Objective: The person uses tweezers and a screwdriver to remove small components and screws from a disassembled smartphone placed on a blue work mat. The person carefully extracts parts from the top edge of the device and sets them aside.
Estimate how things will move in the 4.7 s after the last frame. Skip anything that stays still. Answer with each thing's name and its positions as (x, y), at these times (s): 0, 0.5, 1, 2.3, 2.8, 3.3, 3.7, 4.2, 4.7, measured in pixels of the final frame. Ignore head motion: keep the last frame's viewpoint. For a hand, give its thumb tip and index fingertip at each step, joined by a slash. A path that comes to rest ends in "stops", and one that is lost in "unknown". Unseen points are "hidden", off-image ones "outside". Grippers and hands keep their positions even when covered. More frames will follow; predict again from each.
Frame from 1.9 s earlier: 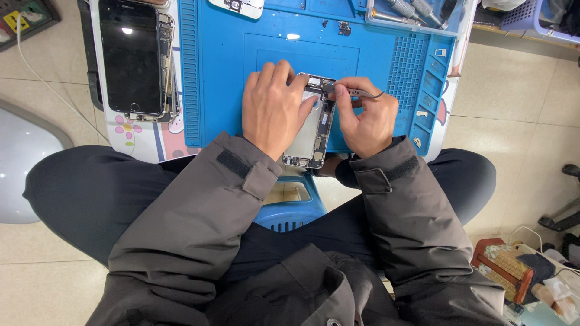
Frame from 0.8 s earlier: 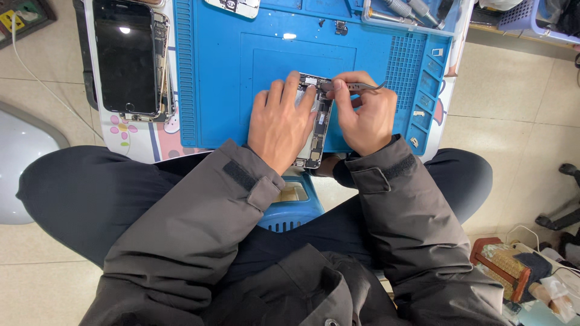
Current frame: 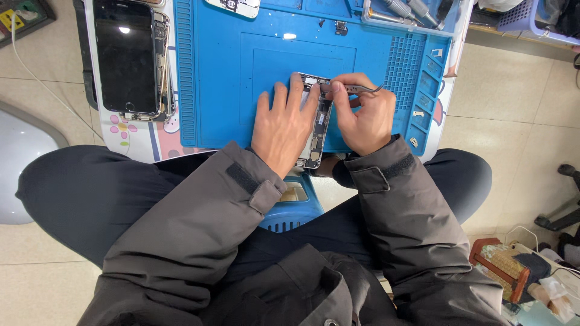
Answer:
curved metal tweezers: (353, 89) (353, 89) (353, 89) (350, 89) (347, 89) (348, 90) (373, 88) (355, 88) (355, 84)
right hand: (338, 82)/(330, 84) (341, 83)/(333, 85) (341, 82)/(333, 86) (336, 83)/(330, 85) (336, 84)/(327, 85) (336, 82)/(327, 87) (364, 80)/(358, 67) (326, 82)/(329, 78) (325, 84)/(329, 79)

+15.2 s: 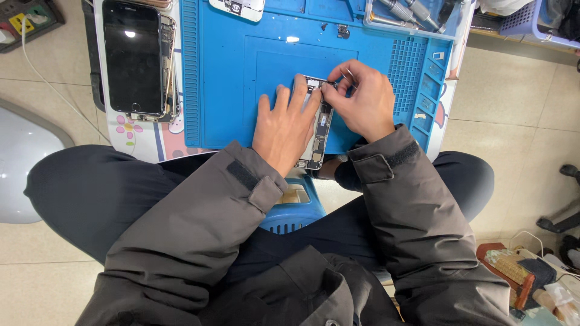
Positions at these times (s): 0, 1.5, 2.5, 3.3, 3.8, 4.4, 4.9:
curved metal tweezers: (353, 86) (354, 85) (355, 84) (350, 100) (339, 111) stops
right hand: (325, 86)/(329, 81) (330, 86)/(329, 80) (327, 83)/(330, 83) (352, 96)/(340, 97) (329, 102)/(327, 99) stops

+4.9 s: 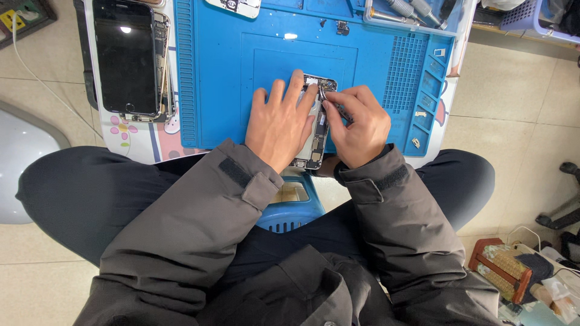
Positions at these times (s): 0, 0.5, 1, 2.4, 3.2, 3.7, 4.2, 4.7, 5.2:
curved metal tweezers: (339, 108) (338, 109) (336, 110) (352, 87) stops
right hand: (330, 97)/(326, 95) (328, 99)/(325, 96) (325, 99)/(322, 97) (327, 82)/(330, 76) stops

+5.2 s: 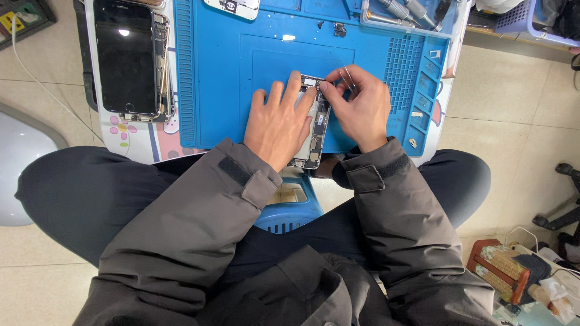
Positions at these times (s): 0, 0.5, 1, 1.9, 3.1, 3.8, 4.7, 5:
curved metal tweezers: (350, 85) (349, 86) (350, 86) (339, 105) (337, 105) (336, 105) (349, 87) (349, 87)
right hand: (325, 82)/(327, 81) (325, 83)/(327, 79) (323, 82)/(326, 79) (328, 96)/(329, 98) (325, 97)/(323, 98) (324, 98)/(323, 99) (325, 78)/(330, 79) (322, 79)/(328, 78)

